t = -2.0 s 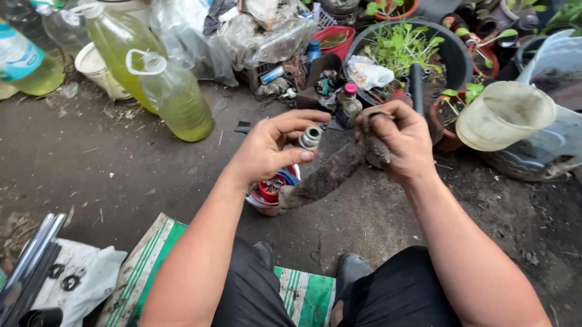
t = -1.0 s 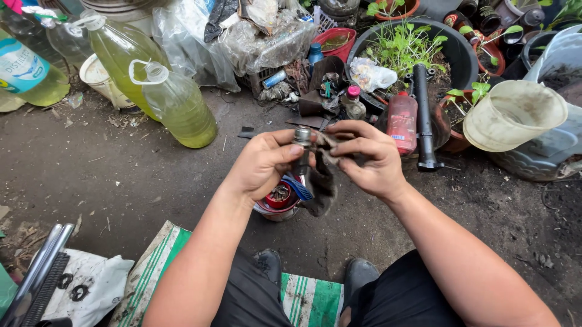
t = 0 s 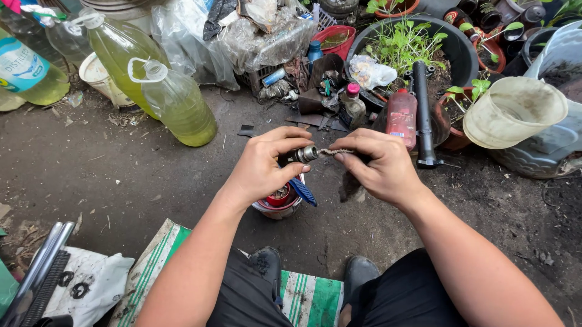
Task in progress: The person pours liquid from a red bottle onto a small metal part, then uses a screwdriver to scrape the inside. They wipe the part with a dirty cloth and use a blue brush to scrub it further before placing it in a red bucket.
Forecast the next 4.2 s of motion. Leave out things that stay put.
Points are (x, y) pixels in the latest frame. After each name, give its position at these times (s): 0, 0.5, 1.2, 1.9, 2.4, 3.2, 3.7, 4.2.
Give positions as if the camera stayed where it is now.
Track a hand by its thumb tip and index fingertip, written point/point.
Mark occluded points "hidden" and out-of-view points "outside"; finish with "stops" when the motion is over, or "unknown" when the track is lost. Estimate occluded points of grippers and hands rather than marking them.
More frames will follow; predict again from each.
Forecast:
black and silver metal cylinder: (300, 155) (304, 161) (304, 161) (315, 164) (312, 160) (310, 172) (317, 182) (313, 181)
dirty gray-brown cloth: (349, 173) (340, 189) (331, 185) (333, 199) (333, 204) (342, 207) (347, 206) (338, 211)
left hand: (309, 166)/(311, 145) (313, 171)/(317, 150) (311, 174)/(313, 145) (313, 171)/(318, 155) (312, 163)/(312, 119) (311, 180)/(317, 160) (318, 188)/(316, 176) (306, 180)/(307, 174)
right hand: (336, 153)/(331, 149) (330, 161)/(322, 157) (331, 161)/(325, 158) (336, 166)/(333, 159) (337, 164)/(328, 147) (333, 177)/(317, 168) (334, 186)/(320, 188) (328, 183)/(317, 176)

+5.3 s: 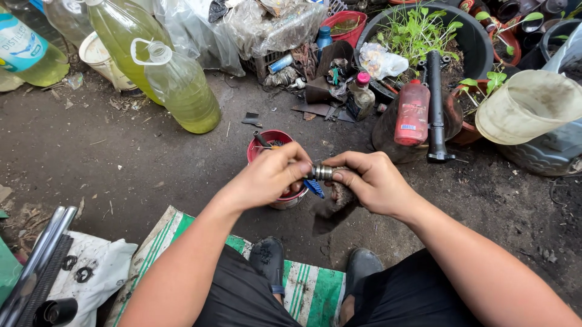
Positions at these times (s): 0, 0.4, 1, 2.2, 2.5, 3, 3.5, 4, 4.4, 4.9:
black and silver metal cylinder: (317, 173) (305, 159) (286, 154) (308, 103) (313, 93) (302, 170) (303, 167) (328, 170) (303, 151) (314, 154)
dirty gray-brown cloth: (336, 202) (356, 196) (362, 185) (383, 178) (383, 173) (365, 185) (361, 195) (356, 164) (334, 142) (377, 165)
left hand: (307, 166)/(309, 168) (304, 168)/(303, 151) (286, 169)/(288, 141) (295, 89)/(299, 88) (313, 101)/(318, 85) (302, 183)/(306, 160) (300, 178)/(307, 157) (325, 180)/(336, 161) (298, 161)/(306, 141) (311, 166)/(321, 145)
right hand: (331, 176)/(323, 166) (340, 168)/(324, 156) (348, 163)/(344, 157) (373, 153)/(376, 149) (383, 149)/(376, 134) (363, 169)/(358, 157) (360, 172)/(360, 158) (356, 140)/(360, 131) (372, 140)/(375, 137) (364, 144)/(373, 119)

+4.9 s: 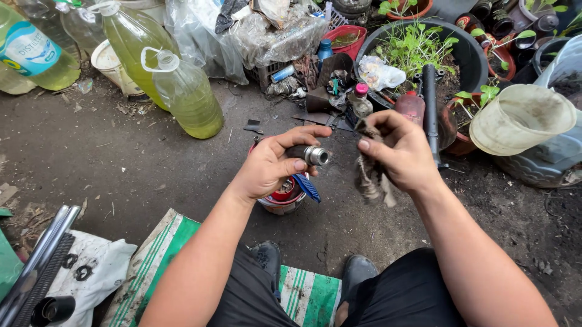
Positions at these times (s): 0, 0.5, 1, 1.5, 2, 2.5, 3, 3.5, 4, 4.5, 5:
black and silver metal cylinder: (310, 154) (309, 152) (313, 157) (316, 156) (313, 154) (322, 169) (317, 164) (320, 180) (311, 178) (319, 179) (313, 173)
dirty gray-brown cloth: (371, 168) (351, 196) (361, 196) (350, 191) (338, 190) (351, 193) (338, 203) (338, 206) (331, 213) (336, 218) (341, 211)
left hand: (307, 165)/(317, 146) (311, 162)/(315, 142) (318, 165)/(323, 144) (321, 164)/(323, 144) (314, 156)/(319, 144) (326, 176)/(328, 158) (324, 182)/(316, 134) (319, 182)/(316, 170) (308, 173)/(308, 175) (306, 172)/(313, 169) (309, 179)/(306, 166)
right hand: (358, 148)/(367, 125) (344, 158)/(338, 154) (350, 165)/(340, 161) (345, 164)/(342, 158) (339, 166)/(332, 153) (349, 172)/(350, 155) (342, 172)/(338, 158) (340, 188)/(339, 179) (329, 192)/(330, 181) (337, 188)/(336, 176) (337, 177)/(331, 173)

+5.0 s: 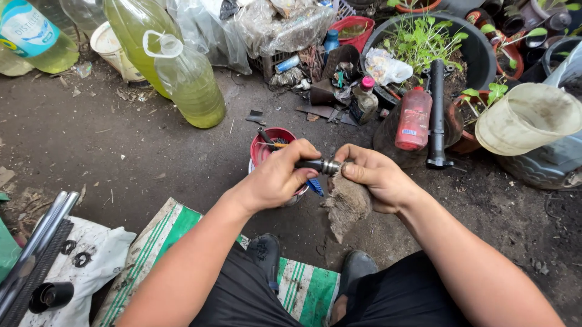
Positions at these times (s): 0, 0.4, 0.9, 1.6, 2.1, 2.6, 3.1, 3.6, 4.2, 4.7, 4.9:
black and silver metal cylinder: (320, 165) (291, 147) (286, 157) (336, 141) (309, 125) hidden hidden hidden hidden hidden hidden
dirty gray-brown cloth: (346, 204) (368, 185) (374, 166) (351, 127) (355, 140) (354, 154) (355, 158) (352, 151) (347, 148) (332, 161) (336, 157)
left hand: (316, 171)/(314, 158) (287, 157)/(283, 140) (287, 166)/(280, 141) (335, 154)/(343, 137) (313, 135)/(311, 126) (325, 126)/(315, 102) (345, 161)/(347, 158) (345, 157)/(340, 148) (346, 142)/(346, 145) (326, 132)/(333, 144) (338, 143)/(326, 147)
right hand: (344, 170)/(337, 165) (368, 159)/(364, 148) (386, 159)/(368, 123) (365, 123)/(348, 98) (374, 137)/(371, 139) (366, 110)/(371, 114) (371, 132)/(367, 111) (369, 131)/(361, 108) (355, 120)/(362, 116) (333, 153)/(344, 139) (344, 127)/(335, 136)

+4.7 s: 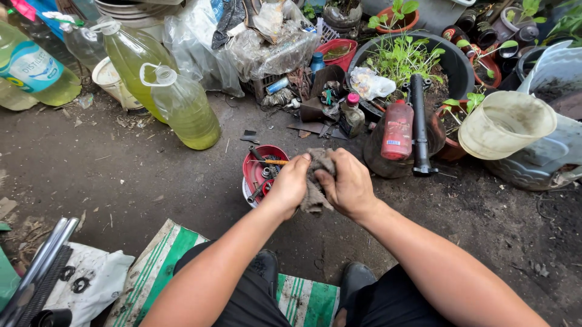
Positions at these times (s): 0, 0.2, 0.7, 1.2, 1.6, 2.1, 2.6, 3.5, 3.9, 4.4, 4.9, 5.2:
black and silver metal cylinder: hidden hidden hidden hidden hidden hidden (289, 143) (261, 158) (267, 168) (269, 169) (241, 145) (251, 149)
dirty gray-brown cloth: (317, 180) (321, 175) (322, 182) (318, 180) (319, 173) (338, 169) (378, 131) (416, 137) (397, 142) (392, 144) (348, 147) (309, 160)
left hand: (310, 152)/(318, 163) (321, 162)/(311, 167) (319, 162)/(311, 163) (311, 155)/(312, 167) (304, 157)/(309, 161) (324, 163)/(326, 152) (281, 150)/(284, 138) (272, 172)/(262, 147) (277, 170)/(276, 158) (269, 171)/(278, 161) (251, 157)/(250, 139) (261, 160)/(255, 135)
right hand: (317, 172)/(327, 158) (328, 147)/(321, 155) (328, 152)/(316, 165) (318, 166)/(324, 163) (334, 155)/(331, 151) (343, 156)/(336, 147) (406, 127)/(405, 108) (428, 121)/(444, 110) (418, 146)/(422, 120) (413, 149)/(415, 123) (367, 152)/(371, 125) (329, 166)/(321, 130)

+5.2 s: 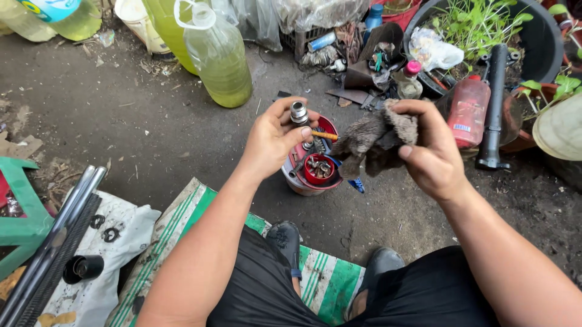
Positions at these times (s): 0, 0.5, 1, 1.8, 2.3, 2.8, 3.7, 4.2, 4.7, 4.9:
black and silver metal cylinder: (300, 118) (320, 133) (326, 137) (347, 147) (343, 151) (349, 155) (347, 155) (355, 165) (354, 160) (353, 158)
dirty gray-brown cloth: (375, 142) (360, 140) (356, 152) (360, 178) (356, 173) (361, 196) (370, 167) (373, 171) (399, 172) (399, 172)
left hand: (310, 132)/(306, 101) (324, 140)/(328, 112) (331, 151)/(321, 108) (350, 162)/(343, 136) (347, 156)/(343, 140) (351, 161)/(347, 150) (347, 160)/(346, 145) (350, 159)/(354, 158) (347, 171)/(348, 157) (346, 169)/(350, 158)
right hand: (402, 152)/(395, 106) (376, 144)/(364, 113) (369, 136)/(357, 111) (373, 130)/(358, 125) (366, 155)/(360, 139) (370, 133)/(348, 143) (373, 166)/(367, 137) (375, 168)/(371, 151) (414, 128)/(395, 129) (417, 127)/(401, 127)

